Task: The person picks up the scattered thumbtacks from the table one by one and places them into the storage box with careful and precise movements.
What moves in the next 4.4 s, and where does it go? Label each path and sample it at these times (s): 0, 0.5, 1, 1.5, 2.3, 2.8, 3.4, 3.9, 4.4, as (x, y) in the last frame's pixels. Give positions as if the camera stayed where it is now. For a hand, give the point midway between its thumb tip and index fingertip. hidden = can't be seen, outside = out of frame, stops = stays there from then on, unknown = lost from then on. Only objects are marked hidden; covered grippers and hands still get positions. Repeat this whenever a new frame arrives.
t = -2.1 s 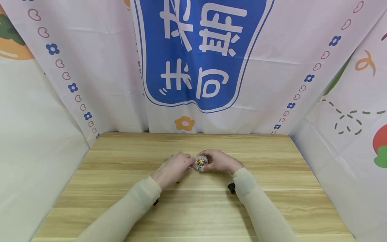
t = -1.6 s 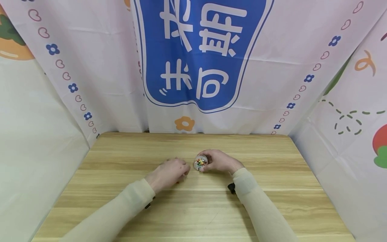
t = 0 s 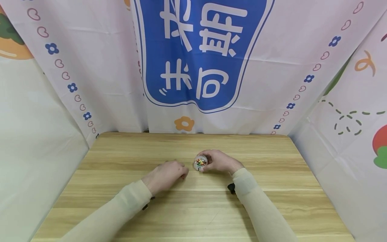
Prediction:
small thumbtack: (187, 173) (191, 166) (197, 161) hidden hidden hidden hidden hidden hidden
pale yellow thumbtack: hidden hidden hidden hidden (169, 174) (169, 174) (170, 173) (170, 172) (174, 166)
left hand: (177, 177) (184, 169) (192, 163) (195, 162) (181, 158) (166, 161) (162, 171) (163, 171) (169, 166)

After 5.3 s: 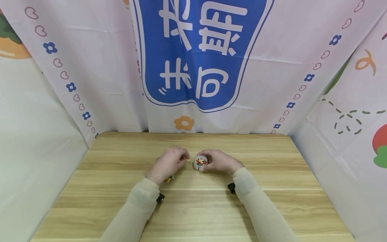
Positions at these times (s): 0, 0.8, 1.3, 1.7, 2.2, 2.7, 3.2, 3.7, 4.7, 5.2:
small thumbtack: hidden hidden hidden hidden hidden hidden (172, 173) (173, 173) (191, 162) hidden
left hand: (182, 160) (195, 162) (195, 162) (185, 162) (176, 167) (167, 172) (165, 173) (167, 172) (184, 161) (193, 161)

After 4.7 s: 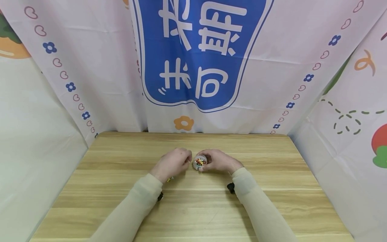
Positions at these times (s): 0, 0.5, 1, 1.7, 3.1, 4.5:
small thumbtack: hidden hidden hidden (172, 178) hidden (193, 163)
left hand: (183, 161) (192, 161) (193, 161) (179, 164) (167, 177) (187, 164)

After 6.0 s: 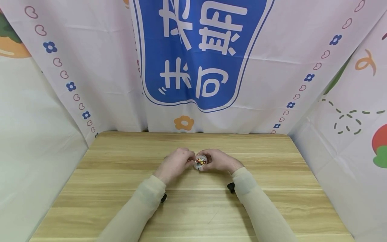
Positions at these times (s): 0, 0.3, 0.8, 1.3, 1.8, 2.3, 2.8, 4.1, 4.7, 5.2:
small thumbtack: hidden hidden hidden hidden (171, 175) (172, 172) (178, 168) hidden hidden hidden
left hand: (189, 162) (183, 163) (172, 169) (165, 172) (166, 173) (166, 172) (174, 169) (194, 161) (194, 160) (190, 161)

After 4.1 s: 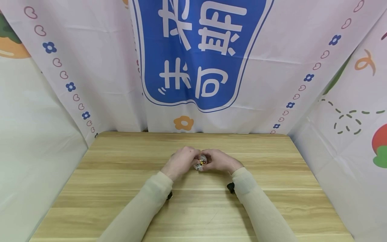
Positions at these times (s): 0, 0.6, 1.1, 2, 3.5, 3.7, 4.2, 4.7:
left hand: (194, 161) (193, 160) (189, 162) (169, 175) (168, 175) (171, 172) (180, 166) (189, 160)

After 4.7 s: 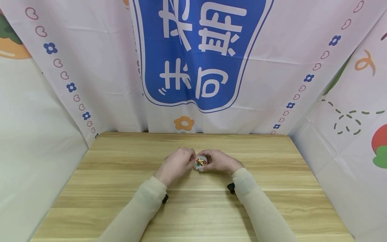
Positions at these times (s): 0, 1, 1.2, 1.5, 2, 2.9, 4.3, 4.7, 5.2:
red thumbtack: hidden hidden hidden hidden (164, 179) (164, 179) (178, 174) (184, 168) (194, 163)

